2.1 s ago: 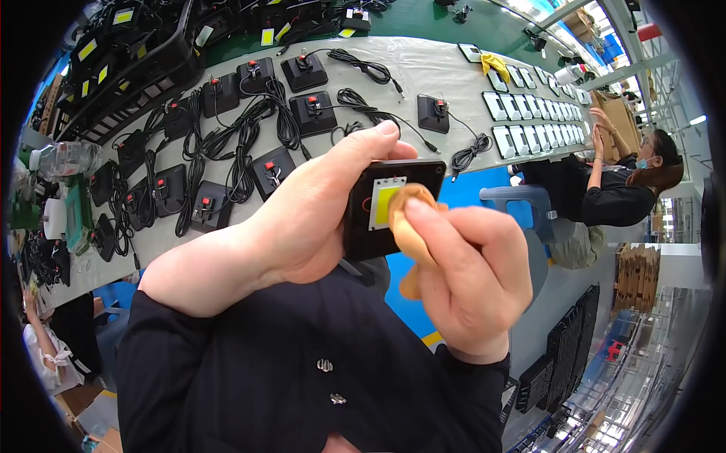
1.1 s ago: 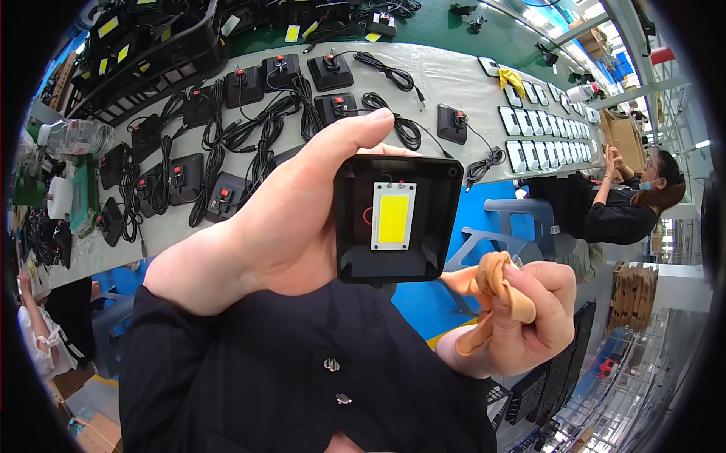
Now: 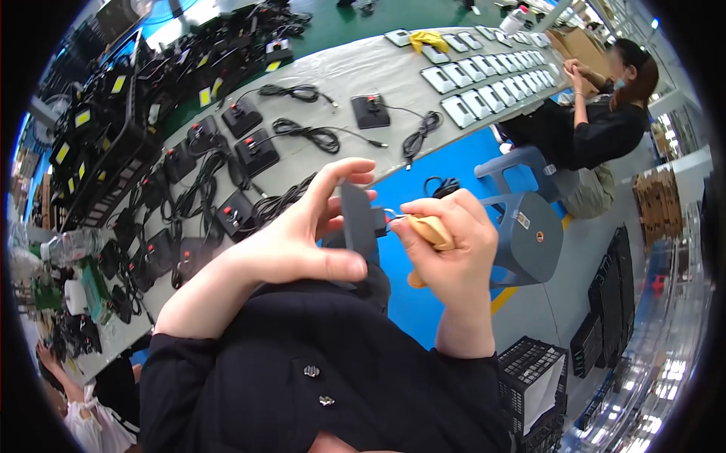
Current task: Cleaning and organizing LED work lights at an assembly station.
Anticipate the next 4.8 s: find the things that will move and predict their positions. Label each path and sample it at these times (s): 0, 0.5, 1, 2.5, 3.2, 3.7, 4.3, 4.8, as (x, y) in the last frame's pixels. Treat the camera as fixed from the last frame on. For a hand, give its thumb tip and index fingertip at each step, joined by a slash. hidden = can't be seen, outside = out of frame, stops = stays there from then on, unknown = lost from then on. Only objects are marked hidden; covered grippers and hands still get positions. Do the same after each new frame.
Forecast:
orange cleaning cloth: (430, 233) (467, 242) (517, 249) (414, 71) (382, 79) (405, 79) (416, 167) (332, 298)
black LED work light with cable: (361, 224) (410, 225) (498, 221) (390, 68) (364, 85) (344, 79) (316, 82) (287, 87)
black LED work light with cable: (370, 111) (370, 111) (370, 111) (370, 111) (370, 111) (370, 111) (395, 117) (315, 231)
silver reflector cover with black rim: (458, 111) (458, 111) hidden (362, 82) hidden hidden hidden hidden
left hand: (364, 264)/(367, 168) (411, 170)/(429, 182) (462, 134)/(442, 89) (354, 102)/(347, 56) (355, 101)/(350, 58) (336, 93)/(330, 69) (311, 98)/(303, 51) (348, 313)/(248, 137)
right hand: (395, 226)/(410, 210) (431, 231)/(449, 212) (510, 228)/(519, 226) (403, 62)/(406, 54) (371, 74)/(371, 66) (394, 75)/(386, 55) (418, 113)/(410, 109) (322, 230)/(311, 189)

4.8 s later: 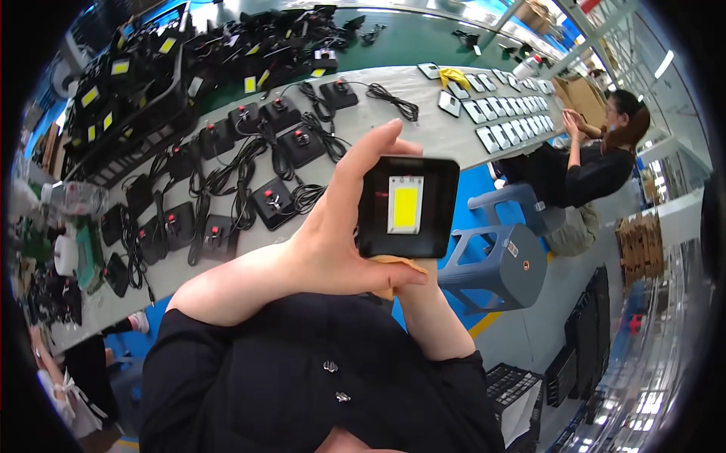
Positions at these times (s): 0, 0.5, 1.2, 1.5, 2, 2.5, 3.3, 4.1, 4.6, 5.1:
orange cleaning cloth: (391, 274) (432, 236) (333, 227) (311, 228) (309, 198) (385, 228) (388, 298) (468, 261) (489, 233) (451, 189)
black LED work light with cable: (406, 207) (334, 202) (325, 200) (305, 196) (305, 199) (283, 182) (336, 251) (495, 219) (497, 191) (416, 152)
silver reflector cover with black rim: (488, 139) (488, 139) (488, 139) (488, 139) (488, 139) (488, 139) (488, 139) (488, 139) (455, 150) hidden
left hand: (413, 282)/(389, 120) (333, 249)/(320, 128) (339, 234)/(304, 155) (318, 226)/(280, 152) (318, 236)/(288, 148) (310, 242)/(257, 123) (341, 289)/(313, 202) (474, 184)/(458, 131) (445, 166)/(447, 126) (398, 177)/(402, 123)
right hand: (396, 213)/(382, 181) (453, 220)/(452, 189) (358, 240)/(330, 214) (337, 237)/(305, 216) (331, 214)/(305, 185) (385, 225)/(403, 207) (350, 266)/(336, 238) (493, 229)/(479, 219) (500, 203)/(499, 195) (421, 158)/(428, 149)

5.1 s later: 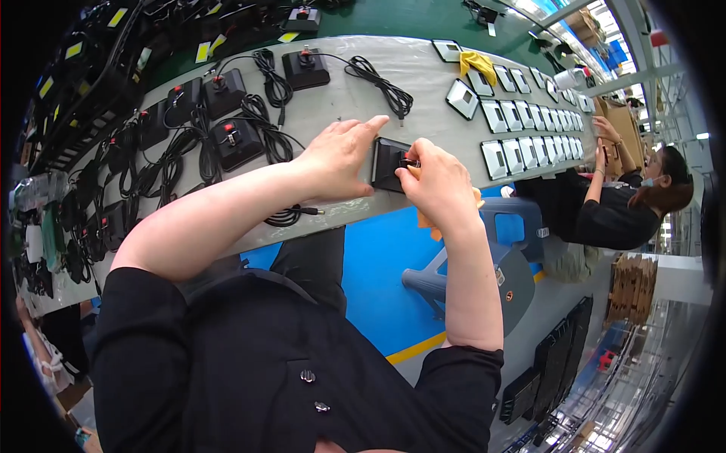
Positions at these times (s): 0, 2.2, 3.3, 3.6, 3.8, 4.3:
orange cleaning cloth: (431, 222) (438, 235) (426, 293) (368, 288) (101, 279) (176, 352)
black LED work light with cable: (392, 165) (315, 140) stops
black LED work light with cable: hidden hidden hidden hidden (230, 122) (272, 202)
left hand: (368, 188)/(386, 117) (184, 33)/(178, 14) unknown
right hand: (402, 171)/(415, 160) (444, 194)/(459, 167) (441, 259)/(455, 238) (379, 268)/(394, 231) (127, 270)/(49, 243) (195, 333)/(132, 336)

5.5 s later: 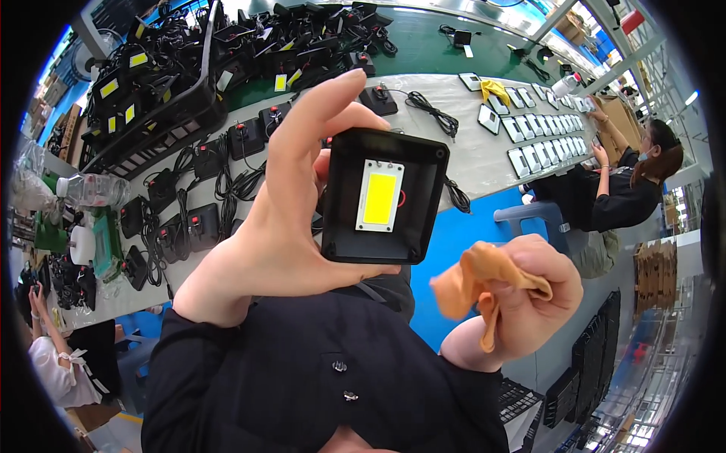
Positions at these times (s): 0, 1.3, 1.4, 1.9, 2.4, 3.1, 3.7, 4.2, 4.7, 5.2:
orange cleaning cloth: (485, 281) (519, 256) (516, 248) (520, 242) (537, 192) (521, 179) (488, 185) (486, 186) (481, 190) (447, 159)
black LED work light with cable: (382, 197) (537, 217) (530, 209) (528, 204) (480, 156) (465, 155) (468, 149) (468, 157) (464, 161) (412, 130)
silver reflector cover with black rim: (489, 119) (486, 123) (479, 117) (481, 121) (460, 154) hidden hidden hidden hidden hidden
left hand: (399, 265)/(348, 58) (476, 136)/(488, 105) (472, 130)/(483, 101) (470, 131)/(478, 100) (444, 168)/(474, 126) (447, 171)/(472, 126) (449, 160)/(464, 138) (449, 162)/(462, 144) (443, 168)/(446, 150) (378, 165)/(393, 147)
right hand: (474, 287)/(495, 259) (534, 231)/(527, 218) (532, 226)/(523, 210) (535, 217)/(523, 198) (486, 167)/(494, 164) (469, 162)/(478, 161) (470, 155)/(475, 147) (469, 159)/(473, 147) (459, 165)/(456, 147) (419, 137)/(412, 119)

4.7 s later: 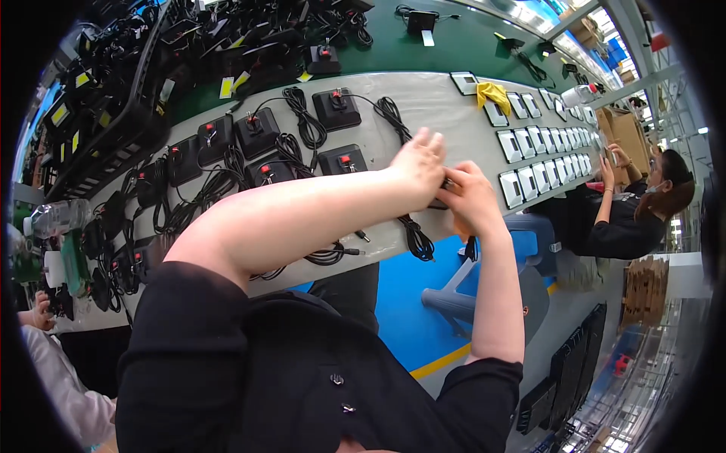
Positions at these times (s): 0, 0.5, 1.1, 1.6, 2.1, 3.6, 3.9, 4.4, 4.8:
orange cleaning cloth: (461, 224) (422, 184) (494, 281) (481, 335) (430, 360) (418, 270) (481, 296) (469, 369) (472, 369)
black LED work light with cable: (343, 162) (343, 179) (332, 180) stops
black LED work light with cable: (442, 190) (380, 148) (371, 153) stops
black LED work light with cable: (60, 113) (60, 113) (60, 113) (58, 105) hidden (312, 295) (433, 378) (459, 391) (454, 383)
left hand: (417, 194)/(424, 170) (334, 190)/(355, 167) (137, 51)/(138, 39) (76, 97)/(58, 93) unknown
right hand: (436, 192)/(436, 169) (389, 154)/(384, 131) (506, 248)/(513, 225) (494, 309)/(501, 287) (439, 327)/(441, 305) (408, 268)/(408, 264) (481, 294)/(486, 280) (465, 373)/(462, 382) (485, 363)/(474, 380)

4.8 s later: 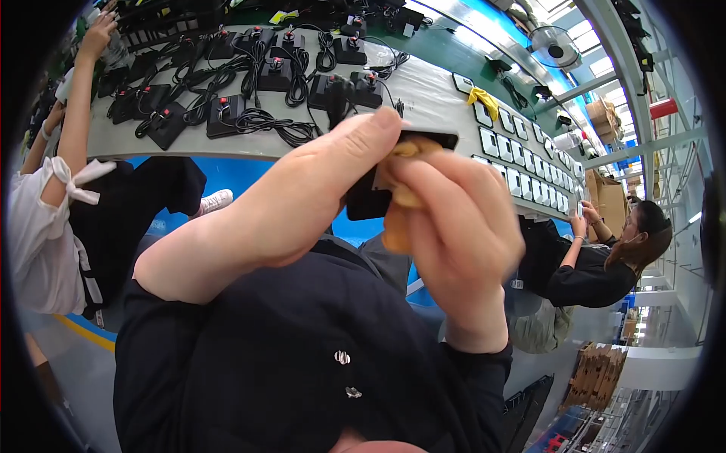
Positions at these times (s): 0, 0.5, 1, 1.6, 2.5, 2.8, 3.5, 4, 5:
orange cleaning cloth: (404, 181) (394, 209) (440, 173) (468, 165) (486, 259) (445, 284) (483, 271) (496, 278) (509, 156)
black LED work light with cable: (380, 176) (414, 164) (446, 155) (460, 158) (461, 196) (465, 234) (493, 238) (505, 250) (440, 156)
left hand: (365, 100)/(413, 126) (386, 101)/(422, 125) (425, 107)/(451, 128) (448, 102)/(475, 138) (435, 129)/(464, 166) (480, 183)/(478, 216) (512, 201)/(502, 215) (468, 189)/(481, 146) (423, 172)/(434, 113)
right hand: (422, 204)/(403, 174) (405, 217)/(395, 188) (443, 194)/(435, 167) (464, 188)/(475, 158) (477, 247)/(496, 197) (445, 254)/(464, 210) (482, 248)/(493, 232) (509, 256)/(505, 249) (454, 164)/(456, 156)

